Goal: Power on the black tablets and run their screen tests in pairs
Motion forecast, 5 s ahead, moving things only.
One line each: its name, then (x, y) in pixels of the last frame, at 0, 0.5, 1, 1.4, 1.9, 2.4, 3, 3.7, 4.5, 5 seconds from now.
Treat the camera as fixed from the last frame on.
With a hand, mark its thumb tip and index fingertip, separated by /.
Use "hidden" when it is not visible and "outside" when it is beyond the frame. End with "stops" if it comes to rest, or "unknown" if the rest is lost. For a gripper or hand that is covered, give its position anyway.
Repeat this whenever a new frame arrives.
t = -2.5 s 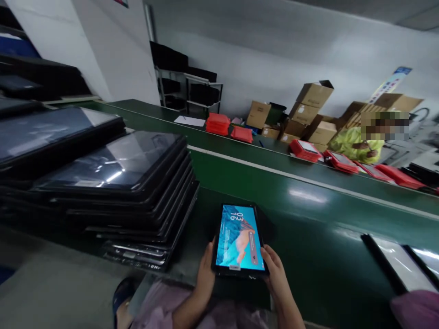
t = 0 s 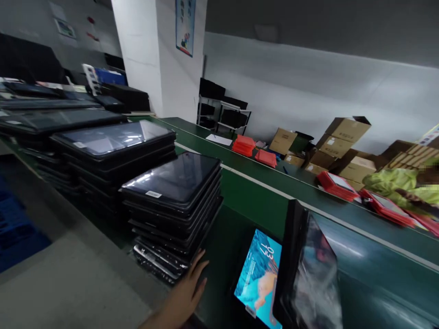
black tablet: (262, 277) (262, 277) (262, 277) (262, 277) (262, 277) (262, 277) (273, 269) (267, 253) stops
black tablet: hidden hidden (242, 258) (232, 294) (216, 317) (205, 258) (232, 240) (235, 231) stops
left hand: (200, 275)/(210, 263) (189, 243)/(194, 235) unknown

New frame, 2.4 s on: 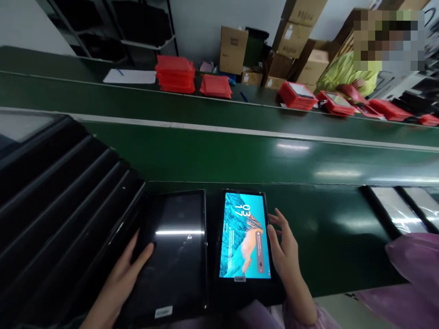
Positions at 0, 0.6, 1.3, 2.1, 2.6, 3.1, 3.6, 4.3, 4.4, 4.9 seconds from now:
black tablet: (245, 236) (253, 220) (246, 202) stops
black tablet: (174, 254) (198, 219) (196, 199) stops
left hand: (149, 233)/(144, 224) (178, 208)/(177, 196) (179, 203)/(167, 188) (183, 244)/(165, 213) (184, 228)/(163, 203) (174, 221)/(161, 192) (171, 225)/(162, 195) (175, 222)/(164, 195) stops
right hand: (268, 224)/(269, 208) (268, 213)/(267, 201) (309, 253)/(294, 242) (270, 232)/(276, 209) (261, 238)/(276, 208) (258, 224)/(267, 197) (250, 225)/(270, 192) (236, 229)/(229, 229) (241, 225)/(233, 226) (250, 210)/(242, 210)

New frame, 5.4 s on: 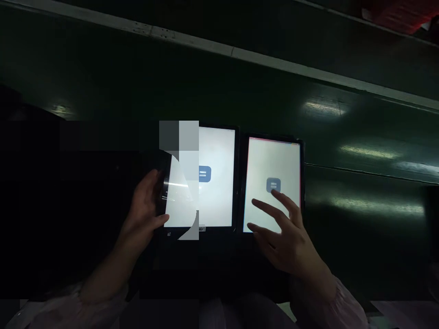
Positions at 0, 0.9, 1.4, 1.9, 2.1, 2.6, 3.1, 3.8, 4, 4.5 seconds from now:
left hand: (171, 211)/(154, 171) (173, 170)/(167, 159) (172, 170)/(167, 159) (172, 172)/(166, 160) (170, 175)/(167, 160) (168, 175)/(164, 160) (167, 175)/(165, 161) (169, 173)/(167, 156) (170, 172)/(171, 156) (168, 173)/(171, 156)
right hand: (261, 226)/(251, 230) (320, 193)/(301, 196) (316, 195)/(299, 203) (300, 187)/(287, 179) (304, 186)/(290, 179) (284, 200)/(268, 197) (312, 187)/(292, 181) (301, 184)/(284, 177) (267, 180)/(253, 175) (227, 167)/(225, 174)

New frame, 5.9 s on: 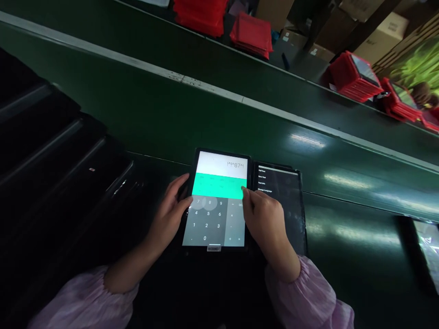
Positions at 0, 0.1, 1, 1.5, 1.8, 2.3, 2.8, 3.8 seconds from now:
left hand: (190, 193)/(188, 175) (189, 193)/(187, 175) (199, 167)/(197, 151) (194, 166)/(195, 152) (193, 165)/(195, 153) (193, 169)/(198, 153) unknown
right hand: (240, 191)/(237, 206) (236, 192)/(231, 195) (296, 185)/(282, 187) (287, 189)/(272, 191) (270, 197)/(256, 195) (286, 192)/(280, 211) (286, 183)/(273, 183) (281, 192)/(273, 204)

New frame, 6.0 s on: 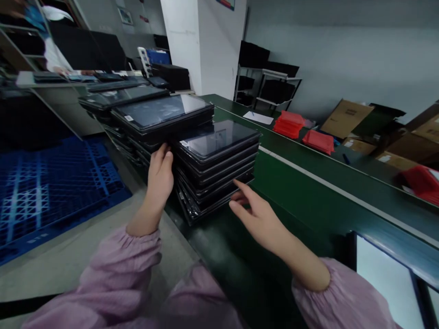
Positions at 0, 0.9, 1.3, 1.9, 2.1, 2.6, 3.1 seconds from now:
black tablet: (218, 140) (221, 134) (221, 137) (273, 173) (290, 184) (301, 253) (330, 270)
black tablet: hidden (198, 155) (206, 158) (242, 191) (251, 199) (268, 234) (268, 226)
right hand: (228, 197)/(229, 178) (236, 140)/(229, 156) (232, 144)/(230, 149) unknown

